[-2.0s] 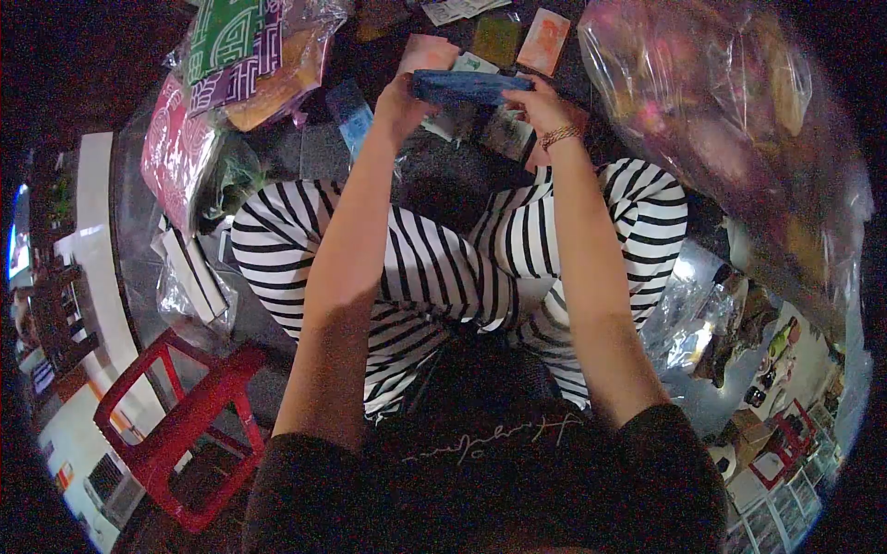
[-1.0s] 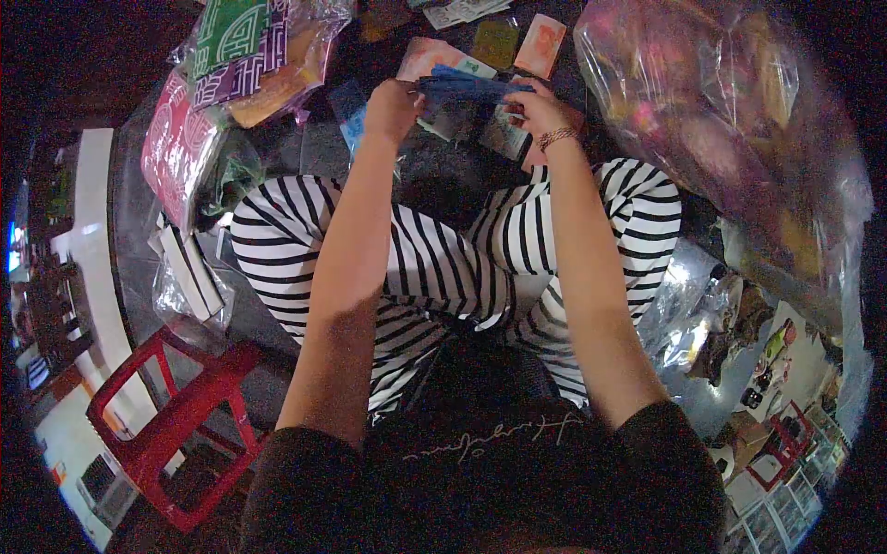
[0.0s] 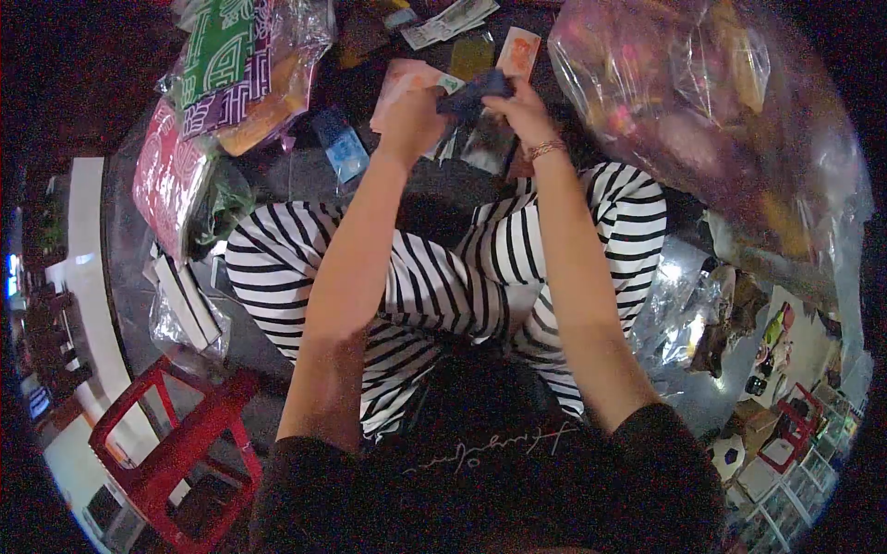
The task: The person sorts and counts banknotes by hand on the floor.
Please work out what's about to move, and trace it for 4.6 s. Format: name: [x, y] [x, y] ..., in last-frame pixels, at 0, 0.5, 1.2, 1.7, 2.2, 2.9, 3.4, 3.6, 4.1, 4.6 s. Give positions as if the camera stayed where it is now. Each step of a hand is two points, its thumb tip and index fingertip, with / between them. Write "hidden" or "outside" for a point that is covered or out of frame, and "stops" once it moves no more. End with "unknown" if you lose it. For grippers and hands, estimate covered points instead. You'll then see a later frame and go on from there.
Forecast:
stack of blue banknotes: [474, 94] [448, 128] [516, 100] [514, 100] [458, 113] [421, 177] [417, 170] [415, 178] [426, 180] [435, 182]
left hand: [446, 116]/[443, 96] [447, 155]/[422, 106] [266, 359]/[265, 343] [172, 284]/[178, 277] [191, 306]/[157, 294] [386, 175]/[392, 167] [376, 177]/[381, 158] [366, 184]/[369, 169] [377, 192]/[381, 164] [385, 192]/[389, 168]
right hand: [485, 97]/[492, 80] [466, 138]/[463, 119] [536, 104]/[533, 93] [539, 96]/[533, 89] [472, 122]/[477, 101] [450, 181]/[440, 162] [456, 175]/[450, 161] [456, 183]/[447, 172] [463, 184]/[452, 166] [482, 175]/[472, 159]

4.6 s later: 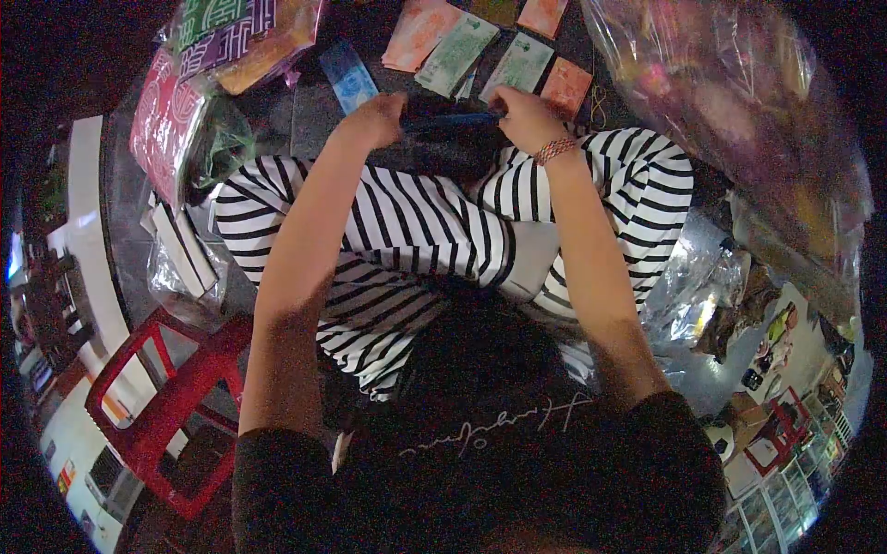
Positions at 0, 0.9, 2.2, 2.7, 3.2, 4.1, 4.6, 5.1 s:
left hand: [396, 129]/[401, 104] [407, 135]/[407, 96] [406, 134]/[393, 101] [439, 147]/[450, 88] [427, 143]/[449, 92] [419, 147]/[440, 100] [421, 150]/[445, 104] [421, 152]/[450, 102]
right hand: [502, 117]/[493, 100] [491, 123]/[477, 100] [489, 125]/[482, 103] [477, 130]/[469, 93] [470, 129]/[465, 101] [474, 126]/[474, 110] [484, 124]/[480, 107] [482, 124]/[482, 109]

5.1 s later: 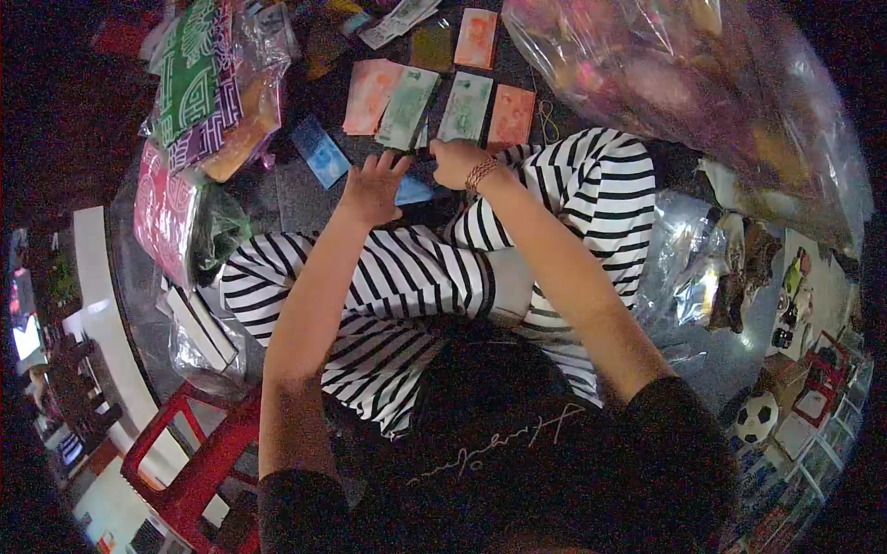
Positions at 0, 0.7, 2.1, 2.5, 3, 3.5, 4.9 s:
stack of pink-orange banknotes: [370, 96] [370, 96] [355, 95] [353, 89] [340, 103] [394, 130] [385, 136]
left hand: [393, 207]/[407, 155] [365, 104]/[326, 102] [356, 94]/[337, 81] [352, 114]/[343, 102] [349, 122]/[342, 108] [394, 152]/[370, 133] [363, 113]/[382, 120]
right hand: [442, 168]/[439, 153] [441, 160]/[439, 142] [434, 156]/[434, 143] [440, 162]/[434, 138] [436, 167]/[433, 157] [395, 133]/[399, 117] [384, 171]/[391, 121]

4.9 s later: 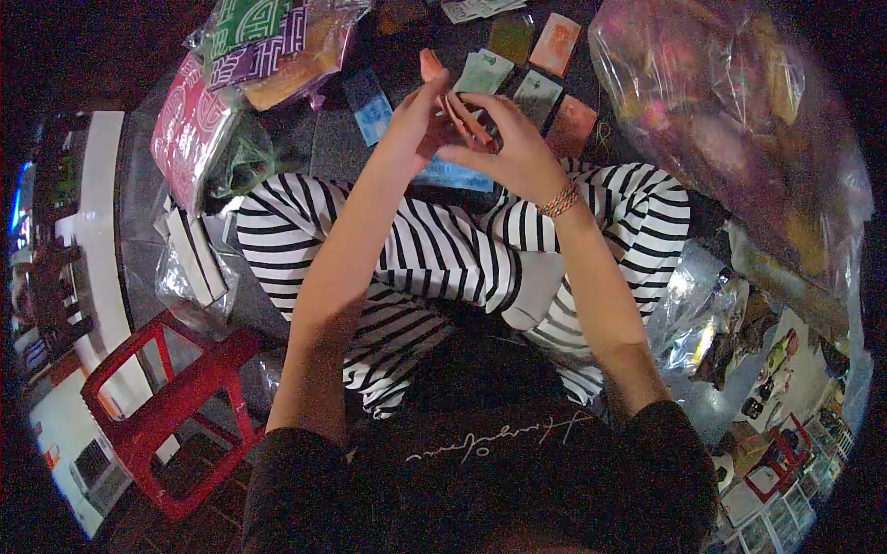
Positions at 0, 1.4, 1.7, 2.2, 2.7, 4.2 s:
stack of pink-orange banknotes: [459, 111] [454, 135] [459, 137] [459, 133] [459, 134] [485, 130]
left hand: [443, 80]/[456, 93] [423, 128]/[427, 118] [424, 134]/[427, 123] [427, 131]/[425, 122] [428, 134]/[427, 122] [472, 134]/[472, 115]
right hand: [454, 145]/[472, 98] [482, 141]/[478, 125] [491, 148]/[488, 129] [480, 148]/[476, 125] [480, 146]/[473, 125] [507, 138]/[503, 128]

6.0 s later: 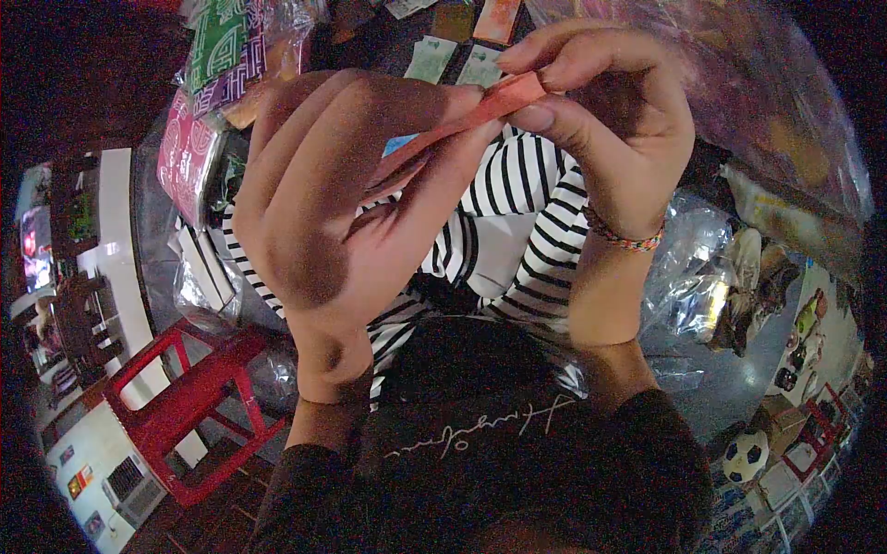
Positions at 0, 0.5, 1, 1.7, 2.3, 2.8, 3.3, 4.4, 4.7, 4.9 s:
stack of pink-orange banknotes: [460, 126] [456, 129] [460, 130] [460, 130] [454, 129] [475, 148] [452, 135] [432, 124] [413, 126] [435, 122]
left hand: [449, 129]/[433, 94] [448, 127]/[431, 95] [456, 129]/[437, 95] [439, 132]/[437, 100] [437, 139]/[424, 93] [458, 155]/[456, 121] [472, 163]/[437, 128] [354, 33]/[363, 36] [383, 69]/[394, 72] [432, 124]/[444, 133]
right hand: [520, 116]/[561, 67] [519, 118]/[557, 73] [522, 120]/[561, 72] [514, 136]/[543, 84] [509, 131]/[535, 88] [524, 157]/[563, 119] [479, 134]/[490, 114] [462, 96]/[470, 83] [439, 106]/[442, 94] [439, 90]/[437, 78]

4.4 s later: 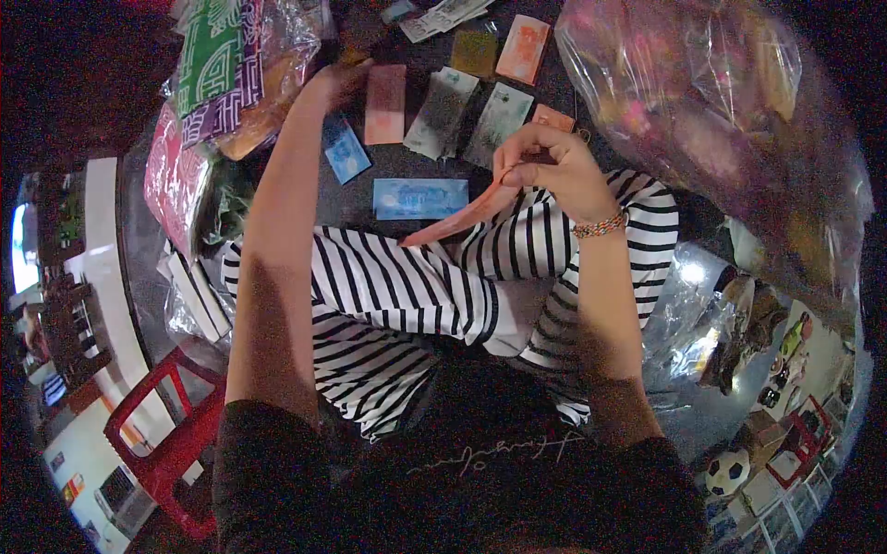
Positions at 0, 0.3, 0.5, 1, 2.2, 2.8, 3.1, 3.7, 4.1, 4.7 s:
stack of pink-orange banknotes: [471, 212] [449, 209] [472, 204] [431, 156] [444, 153] stops
left hand: [365, 58]/[373, 61] [412, 129]/[419, 123] [472, 213]/[475, 208] [430, 137]/[443, 131] [414, 135]/[421, 125] [414, 133]/[426, 129] [419, 136]/[424, 128] [423, 138]/[429, 124] [409, 132]/[416, 119] [408, 133]/[415, 121]
right hand: [507, 183]/[516, 167] [480, 189]/[483, 174] [481, 170]/[477, 152] [447, 156]/[457, 131] [454, 147]/[457, 130] [455, 151]/[454, 137] [456, 149]/[455, 135] [459, 146]/[459, 137] [455, 142]/[459, 130] [453, 149]/[455, 129]

